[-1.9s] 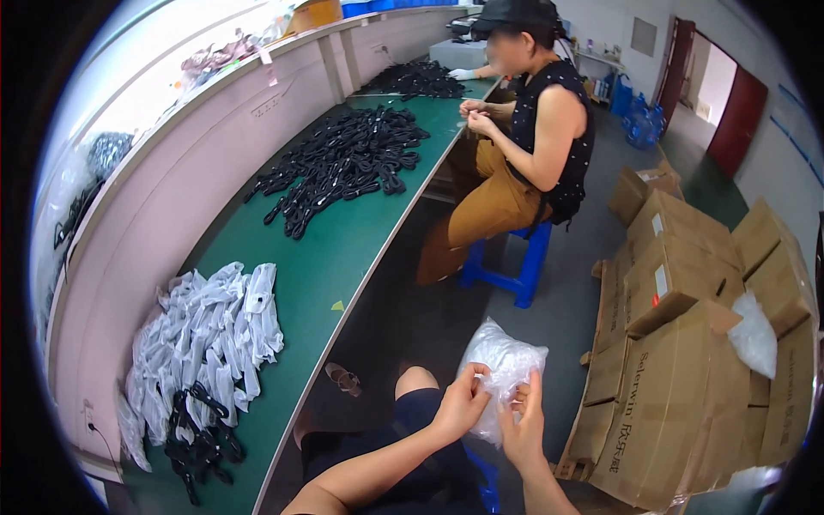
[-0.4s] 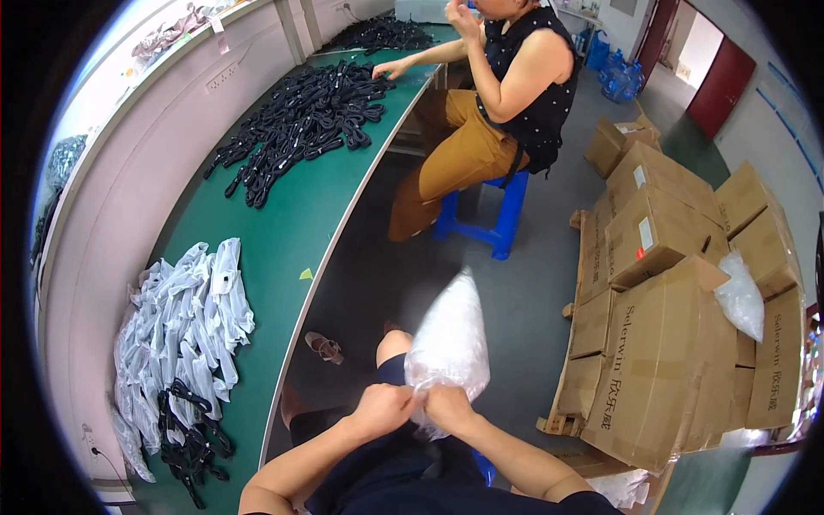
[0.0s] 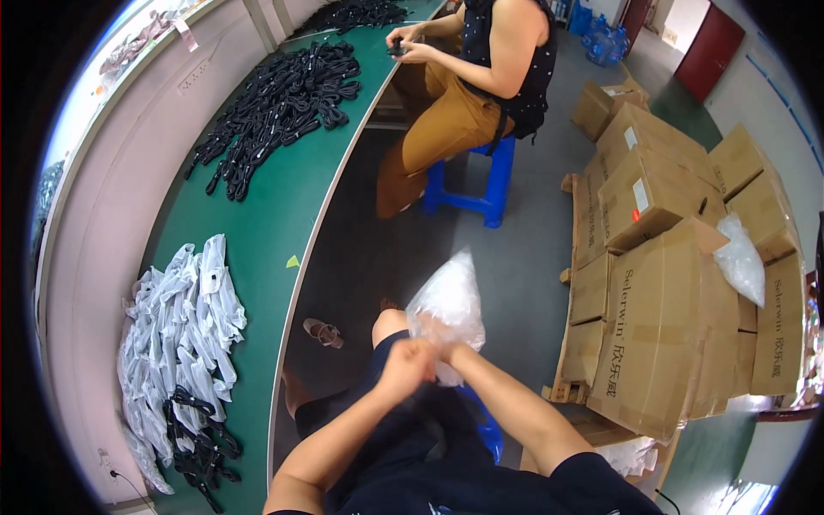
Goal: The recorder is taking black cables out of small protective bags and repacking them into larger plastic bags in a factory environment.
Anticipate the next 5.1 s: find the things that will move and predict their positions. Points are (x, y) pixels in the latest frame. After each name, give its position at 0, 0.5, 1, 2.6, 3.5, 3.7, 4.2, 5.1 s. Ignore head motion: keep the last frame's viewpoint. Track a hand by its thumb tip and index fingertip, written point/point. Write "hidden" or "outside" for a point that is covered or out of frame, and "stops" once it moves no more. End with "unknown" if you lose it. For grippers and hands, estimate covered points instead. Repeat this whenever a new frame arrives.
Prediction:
large clear plastic bag with white contents: (447, 309) (455, 304) (477, 303) hidden hidden hidden hidden hidden
bunch of small white protective bags: hidden hidden hidden hidden hidden hidden (192, 427) (208, 456)
coiled black cable: hidden hidden hidden (194, 401) (221, 447) stops
coiled black cable: hidden hidden hidden (202, 450) (218, 484) (221, 490) stops
left hand: (436, 338)/(431, 364) (459, 353)/(453, 378) (467, 309)/(468, 331) (241, 430)/(226, 424) (226, 455)/(221, 457) (220, 442)/(203, 442) (206, 432)/(188, 430) (214, 461)/(216, 448)
right hand: (422, 328)/(419, 326) (447, 345)/(445, 329) (476, 349)/(478, 343) (438, 177)/(428, 169) (232, 436)/(221, 433) (195, 416)/(186, 412) (176, 416)/(181, 415) (207, 448)/(222, 444)

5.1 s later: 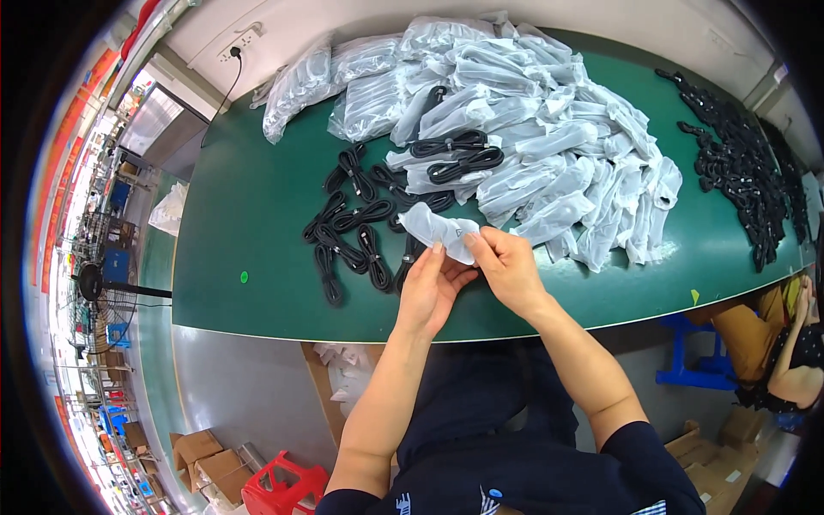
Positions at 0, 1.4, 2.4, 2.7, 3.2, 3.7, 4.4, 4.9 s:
bunch of small white protective bags: (439, 232) (458, 245) (422, 208) (418, 219) (406, 210) (403, 128) (444, 154) (459, 195)
coiled black cable: (434, 99) (434, 99) (434, 99) (434, 99) (434, 99) (434, 99) (469, 126) (456, 139)
black cable in a small white bag: hidden hidden (401, 155) (389, 154) (416, 163) (416, 163) (478, 169) (483, 145)
left hand: (435, 244)/(455, 239) (447, 212)/(456, 209) (422, 205)/(417, 196) (420, 216)/(414, 207) (399, 220)/(397, 206) (395, 143)/(393, 119) (454, 128)/(451, 137) (473, 152)/(472, 163)
right hand: (467, 238)/(479, 256) (504, 150)/(507, 146) (454, 169)/(441, 157) (422, 182)/(414, 171) (496, 162)/(490, 157) (520, 261)/(504, 227) (574, 197)/(567, 180) (519, 201)/(526, 179)

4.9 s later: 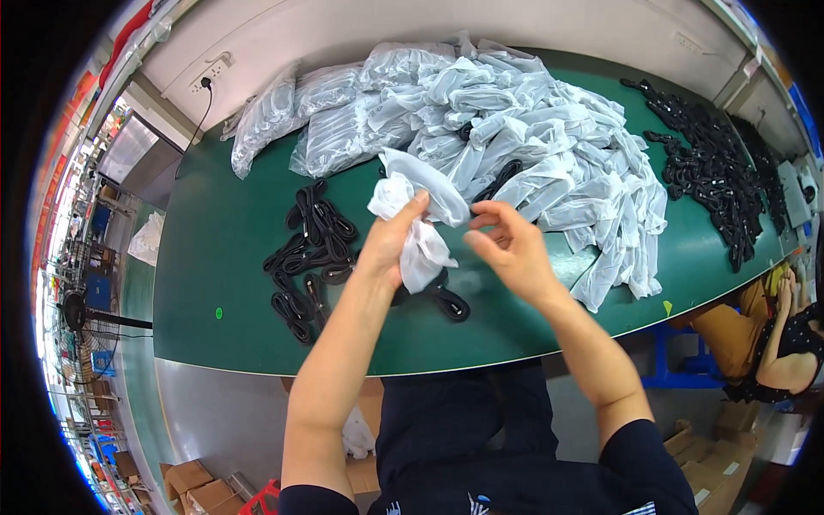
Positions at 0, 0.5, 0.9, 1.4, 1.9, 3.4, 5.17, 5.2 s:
bunch of small white protective bags: (412, 232) (454, 279) (476, 305) (423, 258) (432, 245) (463, 235) (445, 273) (442, 272)
coiled black cable: (410, 173) (398, 190) stops
black cable in a small white bag: (427, 184) (435, 222) (456, 240) hidden hidden hidden hidden hidden
left hand: (424, 188)/(424, 198) (446, 236)/(454, 231) (462, 266)/(480, 257) (419, 244)/(440, 239) (444, 240)/(425, 207) (483, 223)/(482, 242) (465, 262)/(459, 239) (459, 257)/(455, 238)
right hand: (472, 234)/(478, 211) (504, 228)/(504, 227) (506, 215)/(515, 236) (461, 183)/(457, 177) (455, 185)/(451, 185) (523, 223)/(535, 214) (502, 226)/(496, 221) (510, 222)/(502, 214)

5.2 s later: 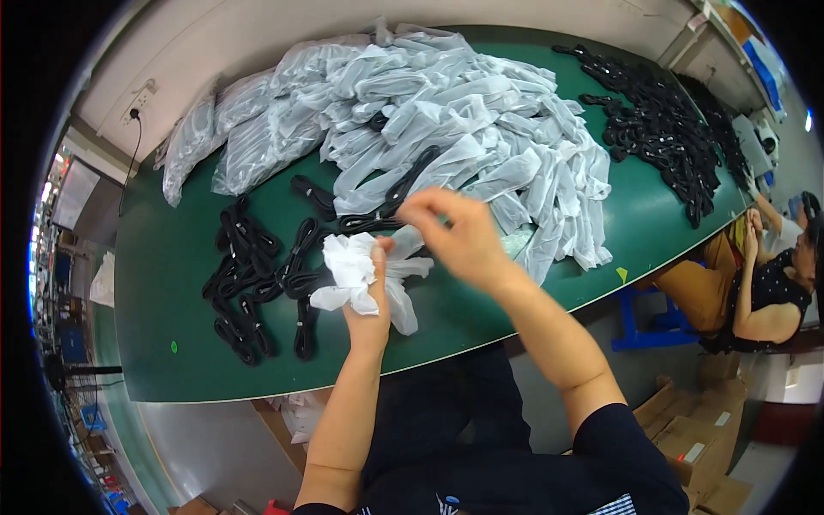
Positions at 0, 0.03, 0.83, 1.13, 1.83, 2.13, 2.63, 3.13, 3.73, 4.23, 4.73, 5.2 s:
bunch of small white protective bags: (364, 274) (360, 275) (377, 266) (362, 252) (376, 285) (361, 274) (368, 300) (358, 294) (362, 303) (380, 246) (376, 228) (334, 241)
left hand: (382, 260)/(375, 237) (375, 257)/(370, 237) (391, 241)/(385, 217) (380, 239)/(355, 208) (391, 259)/(389, 234) (382, 258)/(366, 234) (386, 267)/(396, 265) (389, 272)/(365, 244) (354, 269)/(373, 254) (403, 231)/(393, 213) (403, 214)/(393, 194) (346, 214)/(336, 195)
right hand: (414, 217)/(408, 212) (423, 211)/(415, 204) (431, 185)/(431, 180) (415, 212)/(410, 207) (455, 185)/(456, 178) (396, 236)/(390, 228) (457, 169)/(456, 167) (362, 243)/(362, 241) (390, 136)/(381, 143) (451, 197)/(437, 200) (413, 172)/(413, 168) (393, 145)/(396, 142)

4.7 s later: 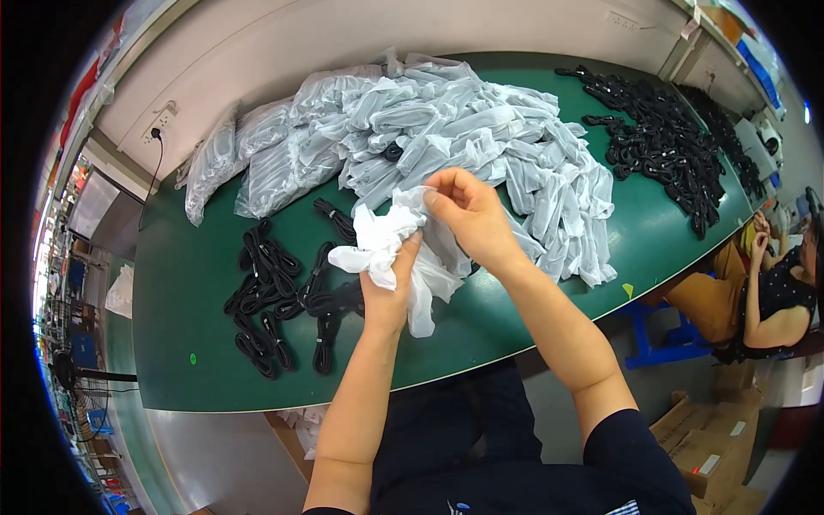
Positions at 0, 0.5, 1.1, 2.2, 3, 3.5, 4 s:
bunch of small white protective bags: (393, 251) (353, 263) (369, 289) (379, 286) (396, 311) (397, 305) (403, 296)
left hand: (418, 239)/(408, 220) (365, 238)/(356, 220) (383, 261)/(398, 261) (401, 265)/(393, 244) (410, 285)/(414, 286) (408, 280)/(419, 285) (422, 277)/(418, 262)
right hand: (426, 199)/(426, 195) (407, 176)/(410, 173) (434, 180)/(430, 176) (379, 241)/(369, 237) (413, 193)/(415, 188) (441, 137)/(441, 136) (440, 143)/(440, 142)

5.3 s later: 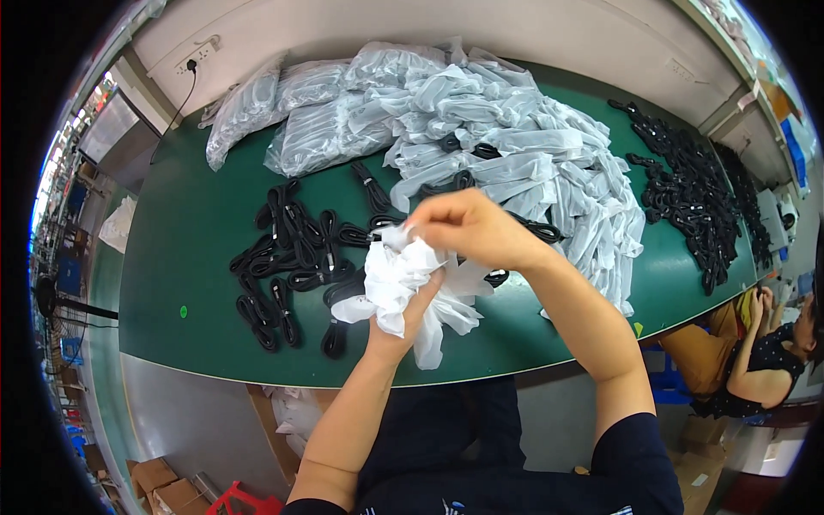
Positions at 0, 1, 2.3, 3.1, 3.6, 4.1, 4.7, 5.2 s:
bunch of small white protective bags: (406, 290) (416, 267) (406, 292) (429, 284) (424, 267) (422, 264) (423, 279) (415, 292)
left hand: (438, 274)/(419, 236) (402, 237)/(429, 218) (414, 282)/(418, 261) (445, 269)/(437, 242) (429, 256)/(422, 231) (437, 257)/(418, 220) (426, 270)/(424, 251) (421, 270)/(427, 254)
right hand: (422, 218)/(413, 222) (504, 178)/(488, 185) (514, 164)/(506, 156) (509, 126)/(497, 130) (511, 152)/(507, 140) (464, 156)/(463, 157) (523, 158)/(516, 143) (525, 136)/(524, 126)

